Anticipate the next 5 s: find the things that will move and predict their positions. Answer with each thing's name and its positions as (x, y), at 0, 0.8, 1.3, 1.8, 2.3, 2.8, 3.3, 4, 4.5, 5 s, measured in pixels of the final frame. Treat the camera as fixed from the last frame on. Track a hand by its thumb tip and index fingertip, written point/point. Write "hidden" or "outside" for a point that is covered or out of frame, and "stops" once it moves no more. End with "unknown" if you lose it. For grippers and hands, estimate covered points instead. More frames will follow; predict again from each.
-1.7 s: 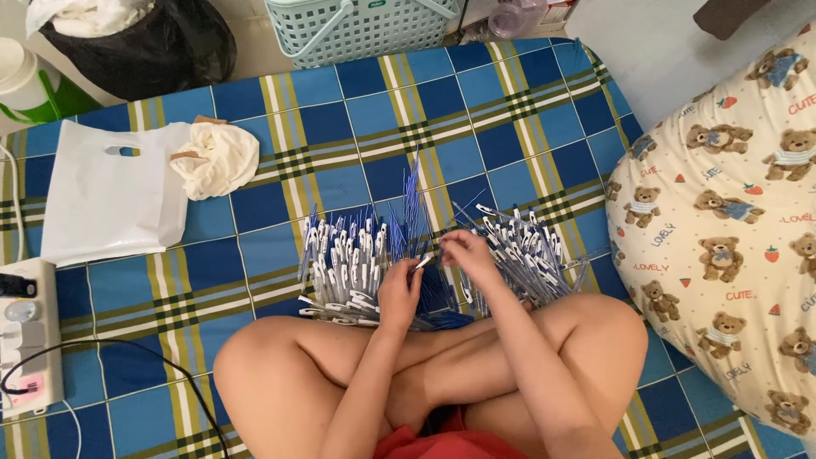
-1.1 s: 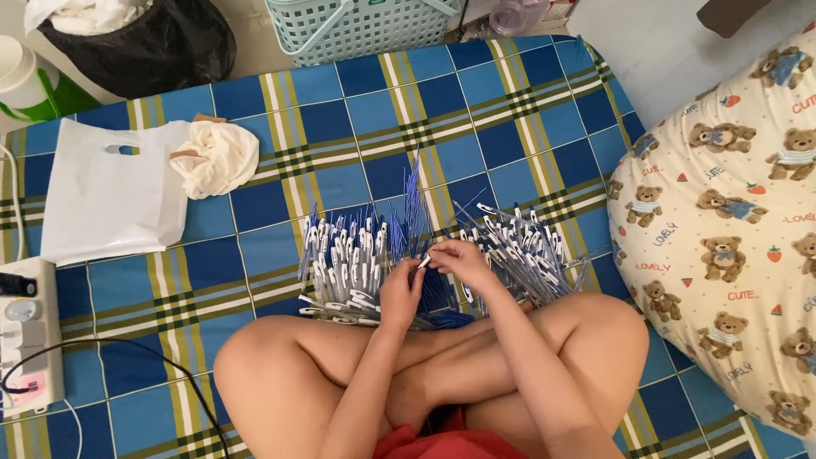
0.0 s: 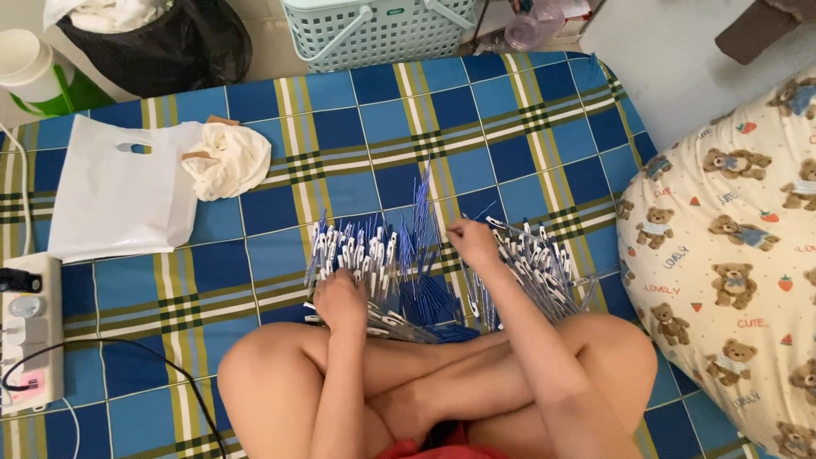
clear pen barrel with white clip: hidden (397, 262) (402, 266) (412, 267) (409, 264) (402, 261) (415, 272) (420, 273) (416, 274) (500, 239)
left hand: (361, 283)/(349, 282) (399, 265)/(397, 255) (404, 271)/(403, 260) (412, 271)/(413, 262) (410, 270)/(409, 258) (402, 265)/(403, 250) (415, 278)/(419, 264) (419, 279)/(419, 261) (423, 280)/(414, 254) (379, 288)/(365, 289)
right hand: (448, 234)/(446, 230) (413, 233)/(419, 222) (418, 242)/(422, 230) (420, 249)/(424, 236) (430, 249)/(420, 238) (434, 265)/(437, 261) (438, 261)/(435, 255) (427, 268)/(417, 258) (416, 270)/(415, 259) (498, 245)/(500, 235)

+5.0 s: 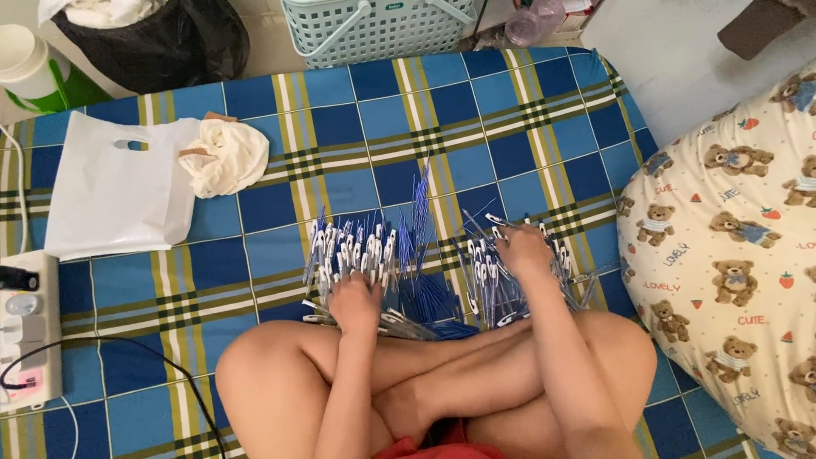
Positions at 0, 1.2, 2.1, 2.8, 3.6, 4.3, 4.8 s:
clear pen barrel with white clip: hidden (401, 261) (405, 261) (394, 253) (413, 269) (422, 270) (425, 274)
left hand: (378, 284)/(364, 285) (400, 268)/(399, 260) (401, 267)/(403, 259) (390, 260)/(396, 252) (411, 273)/(415, 262) (415, 276)/(422, 268) (424, 283)/(424, 273)
right hand: (498, 241)/(500, 230) (436, 236)/(434, 242) (438, 224)/(433, 227) (423, 263)/(421, 262) (441, 256)/(436, 256) (431, 259)/(426, 248) (421, 262)/(428, 264)

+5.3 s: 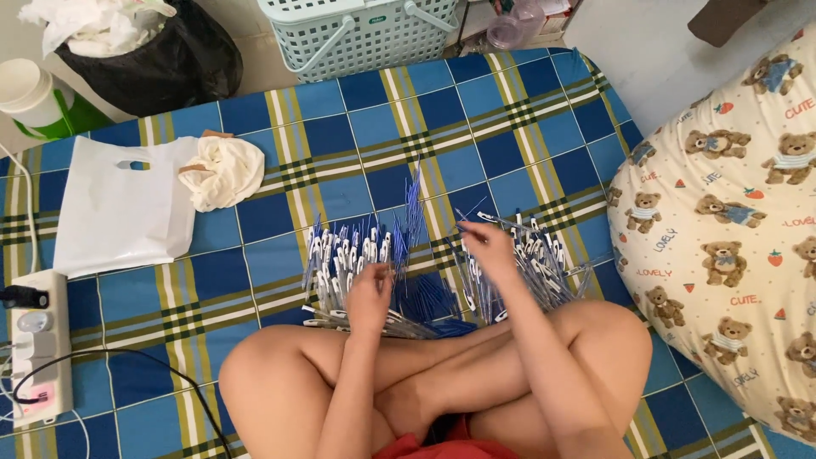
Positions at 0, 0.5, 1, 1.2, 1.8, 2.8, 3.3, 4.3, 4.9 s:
clear pen barrel with white clip: hidden hidden hidden (370, 266) (397, 264) (399, 268) (393, 261) (386, 256) (407, 266)
left hand: (391, 275)/(387, 268) (383, 282)/(374, 284) (389, 281)/(378, 282) (381, 258)/(374, 263) (399, 266)/(400, 261) (402, 273)/(401, 265) (392, 264)/(392, 254) (387, 259)/(388, 251) (410, 271)/(411, 262)
right hand: (459, 239)/(456, 224) (454, 251)/(451, 239) (427, 240)/(431, 234) (428, 242)/(432, 239) (420, 238)/(420, 241) (421, 239)/(426, 236) (418, 255)/(417, 251) (423, 259)/(422, 254) (426, 240)/(426, 235)

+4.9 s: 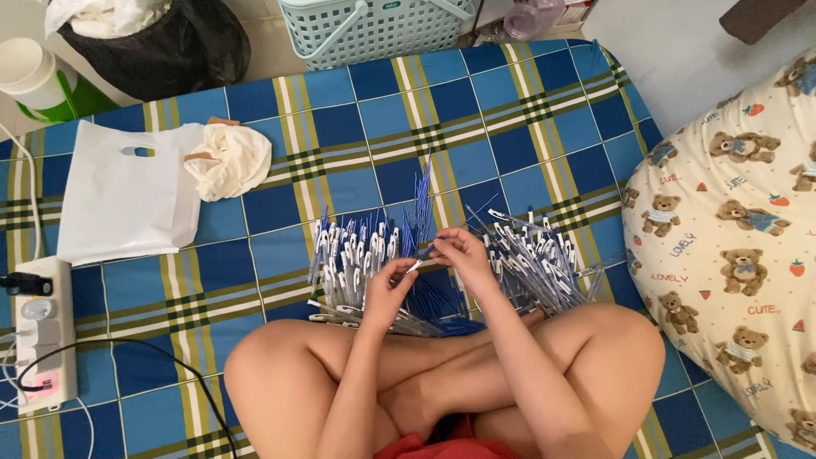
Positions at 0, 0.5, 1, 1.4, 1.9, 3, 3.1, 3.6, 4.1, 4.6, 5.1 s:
clear pen barrel with white clip: (413, 266) (415, 266) (416, 271) (418, 262) (498, 230) hidden hidden hidden hidden hidden hidden
clear pen barrel with white clip: hidden hidden hidden hidden hidden (399, 266) (402, 268) (412, 273) (414, 274) (413, 274) (407, 275)
thin blue pen refill: hidden hidden hidden hidden hidden (432, 193) (435, 195) (430, 250) (429, 255) (428, 263) hidden
left hand: (417, 272)/(418, 262) (415, 272)/(418, 263) (416, 276)/(418, 268) (423, 274)/(417, 265) (399, 318)/(399, 307) (397, 260)/(390, 239) (402, 261)/(392, 240) (419, 276)/(401, 249) (421, 280)/(403, 251) (420, 277)/(404, 249) (407, 267)/(401, 249)
right hand: (433, 240)/(434, 234) (426, 250)/(427, 249) (418, 260)/(419, 263) (417, 255)/(415, 240) (491, 234)/(497, 221) (428, 208)/(435, 202) (431, 211)/(435, 207) (432, 244)/(434, 236) (429, 254)/(431, 243) (439, 248)/(436, 243) (451, 273)/(454, 274)

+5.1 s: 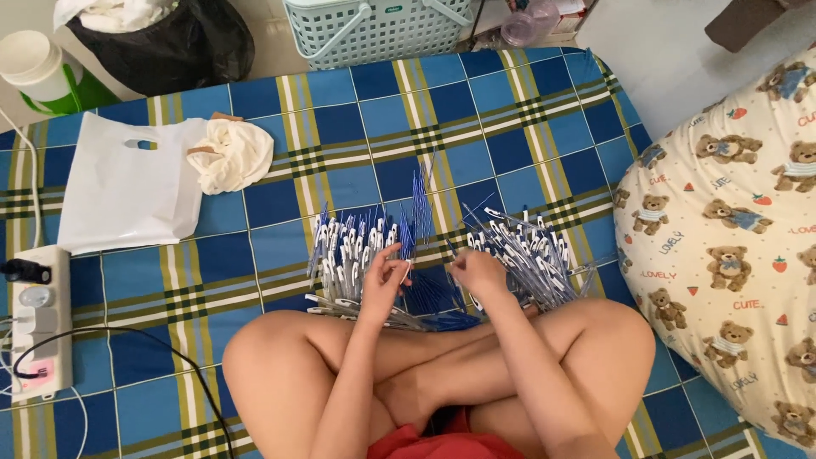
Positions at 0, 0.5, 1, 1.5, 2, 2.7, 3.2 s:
clear pen barrel with white clip: (405, 270) (411, 267) (414, 271) (415, 272) (415, 271) (414, 267) (513, 231)
left hand: (405, 262)/(400, 245) (416, 275)/(410, 248) (416, 277)/(409, 249) (416, 278)/(413, 250) (418, 277)/(412, 251) (417, 276)/(409, 247) (394, 314)/(392, 302)
right hand: (448, 270)/(452, 271) (439, 262)/(439, 251) (435, 248)/(437, 244) (429, 256)/(434, 262) (430, 257)/(427, 249) (409, 267)/(409, 250) (506, 240)/(505, 230)

